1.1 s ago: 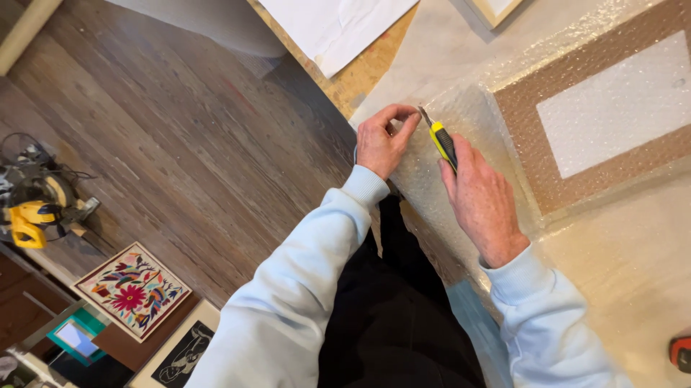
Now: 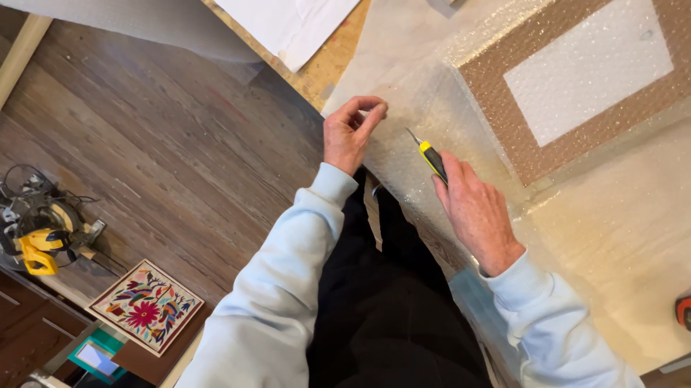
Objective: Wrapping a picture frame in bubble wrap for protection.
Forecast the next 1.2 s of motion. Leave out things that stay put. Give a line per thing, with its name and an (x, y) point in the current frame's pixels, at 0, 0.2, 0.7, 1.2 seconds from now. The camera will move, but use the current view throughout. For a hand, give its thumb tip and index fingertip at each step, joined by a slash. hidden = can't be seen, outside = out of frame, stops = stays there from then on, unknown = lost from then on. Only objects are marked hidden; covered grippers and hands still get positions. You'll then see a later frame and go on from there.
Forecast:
yellow and black utility knife: (433, 161) (452, 182) (433, 149) (453, 182)
left hand: (382, 109)/(382, 106) (379, 109)/(380, 106) (391, 127)/(390, 123) (394, 131)/(392, 128)
right hand: (435, 182)/(444, 155) (453, 206)/(461, 178) (435, 170)/(445, 140) (457, 201)/(464, 173)

